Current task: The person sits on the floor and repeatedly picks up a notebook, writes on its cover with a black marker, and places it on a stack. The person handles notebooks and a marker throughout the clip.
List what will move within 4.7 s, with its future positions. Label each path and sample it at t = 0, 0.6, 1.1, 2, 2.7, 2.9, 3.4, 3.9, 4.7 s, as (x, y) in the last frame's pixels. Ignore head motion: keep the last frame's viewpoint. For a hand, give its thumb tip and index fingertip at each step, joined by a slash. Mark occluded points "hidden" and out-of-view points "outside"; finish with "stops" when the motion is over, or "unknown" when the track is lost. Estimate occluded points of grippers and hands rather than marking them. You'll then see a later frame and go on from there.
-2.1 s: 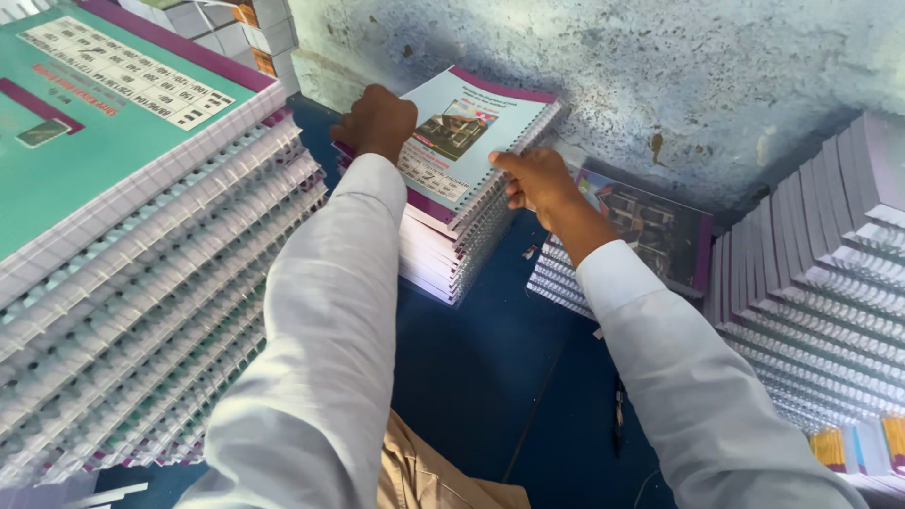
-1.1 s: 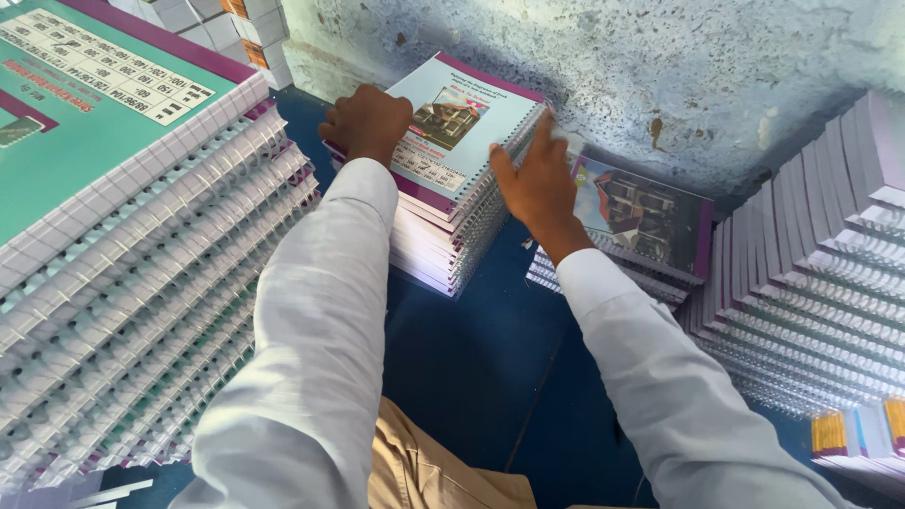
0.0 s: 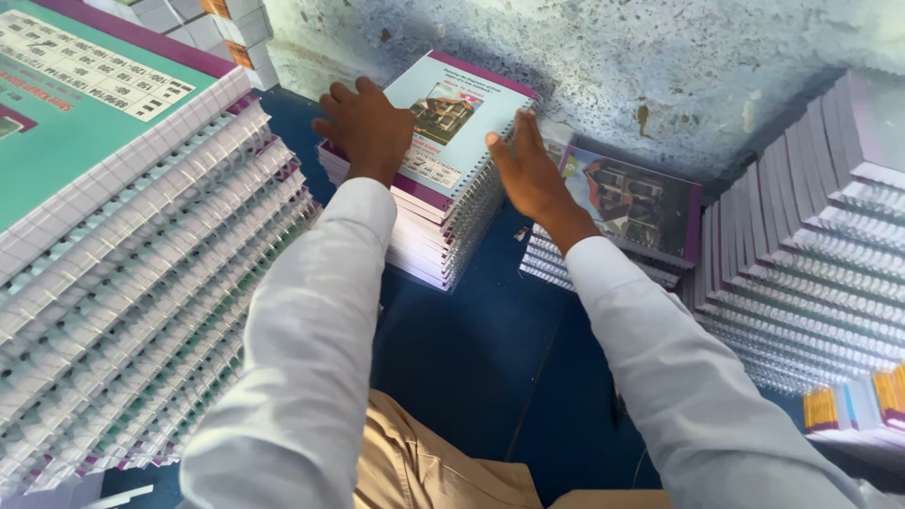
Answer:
light blue spiral notebook with purple bands: (438, 120) (421, 142) stops
light blue spiral notebook with purple bands: (629, 204) (629, 204) (627, 197) (631, 191) (603, 205) (595, 272) (539, 336) (526, 351) (522, 351)
black marker: (617, 404) (617, 404) (617, 404) (617, 404) (617, 404) (617, 404) hidden hidden (622, 377)
left hand: (398, 112)/(366, 93) (568, 202)/(573, 188) (572, 243)/(574, 242) (592, 220)/(594, 216) (549, 280)/(552, 274) (548, 293)/(534, 280) (506, 352)/(502, 325) (498, 356)/(490, 342) (496, 372)/(484, 347)
right hand: (494, 140)/(524, 111) (613, 276)/(628, 260) (620, 260)/(629, 233) (639, 238)/(640, 224) (640, 248)/(652, 220) (637, 279)/(646, 253) (583, 343)/(597, 321) (569, 362)/(583, 339) (610, 385)/(619, 401)

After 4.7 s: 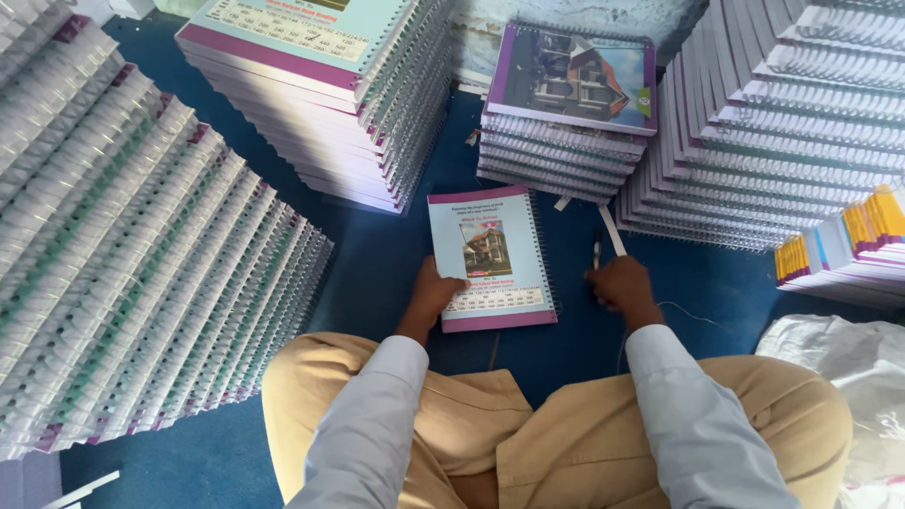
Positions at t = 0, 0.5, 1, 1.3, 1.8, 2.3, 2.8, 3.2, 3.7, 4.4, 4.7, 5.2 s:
light blue spiral notebook with purple bands: (489, 254) (488, 254) (488, 254) (489, 253) (488, 253) (488, 253) (490, 254) (490, 257) (498, 243) (499, 254) (511, 237) (555, 170)
black marker: (595, 260) (556, 286) (550, 294) (548, 295) (548, 295) (553, 291) (596, 259) (590, 273) (587, 280) (581, 292) stops
left hand: (468, 283)/(451, 261) (468, 282)/(450, 254) (468, 282)/(449, 253) (469, 281)/(449, 254) (469, 281)/(447, 251) (468, 282)/(448, 254) (467, 282)/(448, 256) (462, 264)/(465, 265) (480, 244)/(474, 233) (502, 231)/(515, 219) (506, 196)/(526, 182) (475, 157)/(414, 114)
right hand: (585, 273)/(596, 287) (538, 281)/(533, 279) (528, 294)/(524, 292) (527, 293)/(523, 292) (526, 294)/(522, 294) (532, 288)/(527, 281) (579, 266)/(577, 284) (573, 289)/(591, 302) (581, 262)/(595, 253) (535, 252)/(525, 214) (536, 240)/(530, 190) (615, 170)/(613, 144)

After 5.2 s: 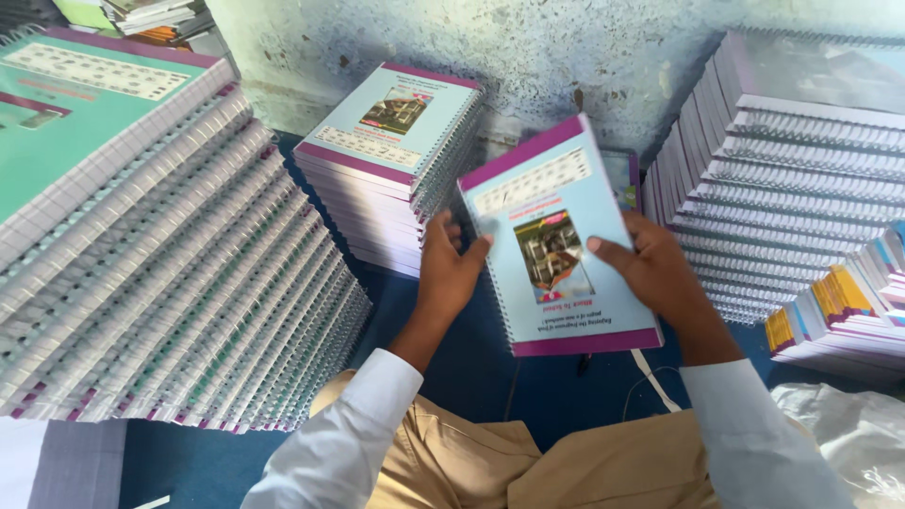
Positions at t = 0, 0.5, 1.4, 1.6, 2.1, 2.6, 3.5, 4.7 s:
light blue spiral notebook with purple bands: (554, 247) (512, 124) (394, 104) (394, 108) (392, 112) (392, 112) (383, 116) (383, 116)
light blue spiral notebook with purple bands: (621, 173) (621, 173) (621, 173) (621, 173) (621, 173) (621, 173) (621, 173) (568, 146)
left hand: (491, 234)/(447, 204) (451, 124)/(435, 113) (347, 86)/(334, 75) (346, 93)/(335, 86) (344, 92)/(336, 95) (352, 102)/(329, 89) (507, 162)/(505, 170) (500, 195)/(497, 199)
right hand: (593, 244)/(593, 227) (558, 128)/(554, 121) (414, 120)/(418, 117) (420, 123)/(428, 123) (423, 131)/(446, 124) (430, 130)/(461, 115) (582, 224)/(595, 210) (588, 216)/(616, 204)

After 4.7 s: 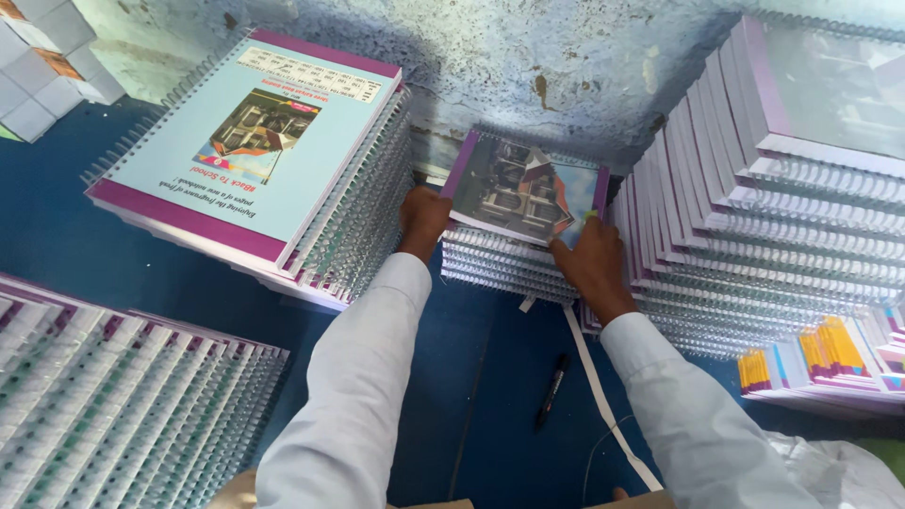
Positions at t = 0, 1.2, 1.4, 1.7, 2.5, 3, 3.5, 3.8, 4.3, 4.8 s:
light blue spiral notebook with purple bands: (526, 189) (476, 246) (492, 306) (490, 350) (456, 376) stops
black marker: (552, 392) (552, 392) (552, 392) (552, 392) (552, 392) (552, 392) (551, 391) (562, 367) (512, 342) (470, 322)
left hand: (447, 203)/(444, 207) (460, 282)/(440, 254) (460, 296)/(430, 260) (446, 359)/(443, 317) (424, 386)/(410, 369) (427, 394)/(415, 380) (426, 385)/(411, 379) (426, 387)/(412, 376) (428, 391)/(407, 380) (429, 394)/(409, 381)
right hand: (552, 243)/(585, 226) (536, 255)/(546, 225) (550, 267)/(552, 241) (554, 311)/(549, 291) (503, 344)/(504, 338) (514, 352)/(522, 352) (537, 392)/(553, 405) (552, 366)/(560, 380) (500, 331)/(500, 331) (454, 319)/(450, 313)

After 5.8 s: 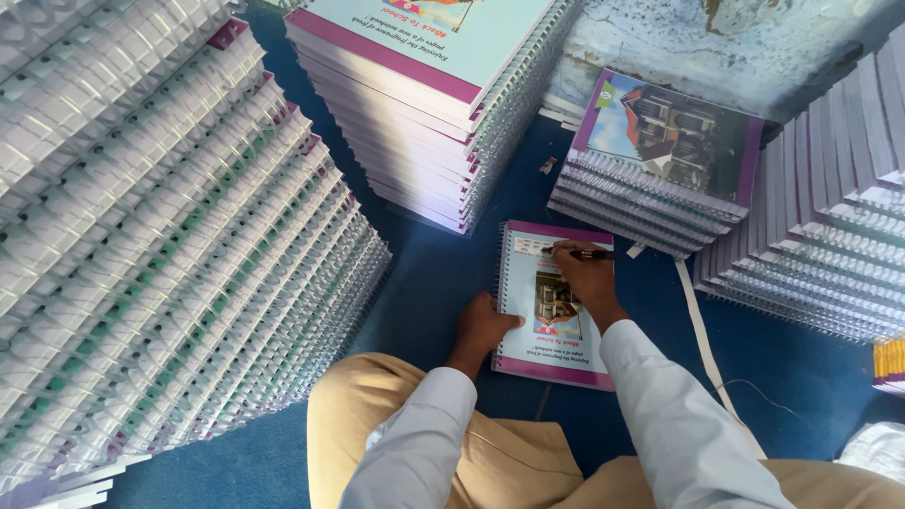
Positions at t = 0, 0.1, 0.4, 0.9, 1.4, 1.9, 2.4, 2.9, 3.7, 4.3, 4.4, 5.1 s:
light blue spiral notebook with purple bands: (557, 303) (556, 302) (558, 303) (558, 301) (559, 301) (572, 296) (582, 298) (594, 300) (764, 106) outside outside outside
black marker: (580, 253) (580, 251) (615, 244) (666, 300) (660, 314) (663, 341) stops
left hand: (522, 321)/(501, 308) (523, 321)/(501, 309) (521, 321)/(501, 307) (519, 318)/(500, 306) (522, 315)/(503, 301) (541, 299)/(523, 278) (577, 271)/(599, 234) (608, 247)/(657, 210) (603, 186)/(591, 176) outside outside outside
right hand: (558, 252)/(554, 248) (562, 250)/(555, 247) (589, 238)/(589, 253) (649, 306)/(660, 322) (647, 324)/(670, 344) (643, 282)/(659, 273) (623, 281)/(616, 233) (618, 296)/(619, 244) (889, 134)/(875, 93) outside outside outside/(542, 11)

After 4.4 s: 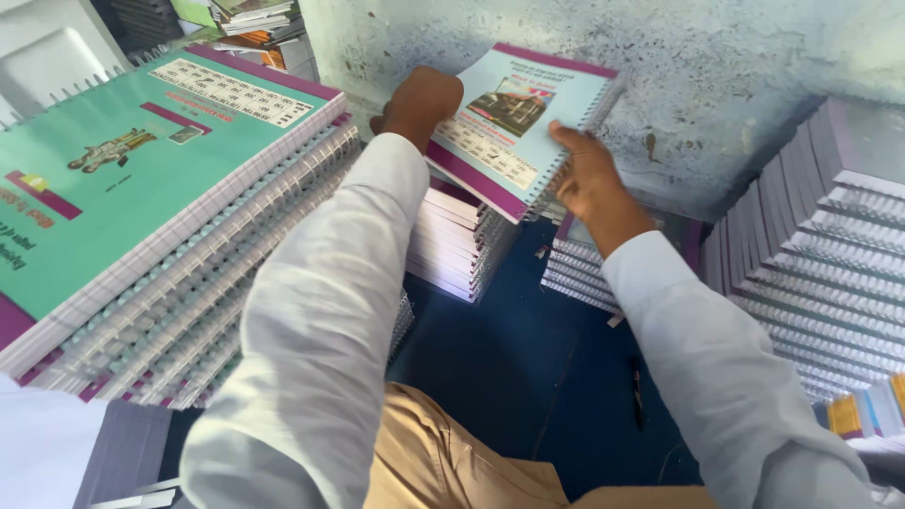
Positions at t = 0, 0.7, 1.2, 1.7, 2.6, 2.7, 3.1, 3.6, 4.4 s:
light blue spiral notebook with purple bands: (508, 116) (467, 131) stops
left hand: (454, 86)/(432, 86) (418, 99)/(395, 110) (425, 120)/(395, 122) (431, 123)/(396, 113) (509, 186)/(523, 144) (505, 188)/(521, 145) (569, 229)/(583, 204) (573, 307)/(571, 297) (566, 305)/(564, 297)
right hand: (554, 129)/(555, 124) (510, 131)/(524, 155) (516, 134)/(542, 162) (537, 134)/(534, 195) (686, 305)/(654, 345) (689, 310)/(657, 349) (671, 349)/(666, 372) (658, 365)/(668, 379) (643, 366)/(650, 377)

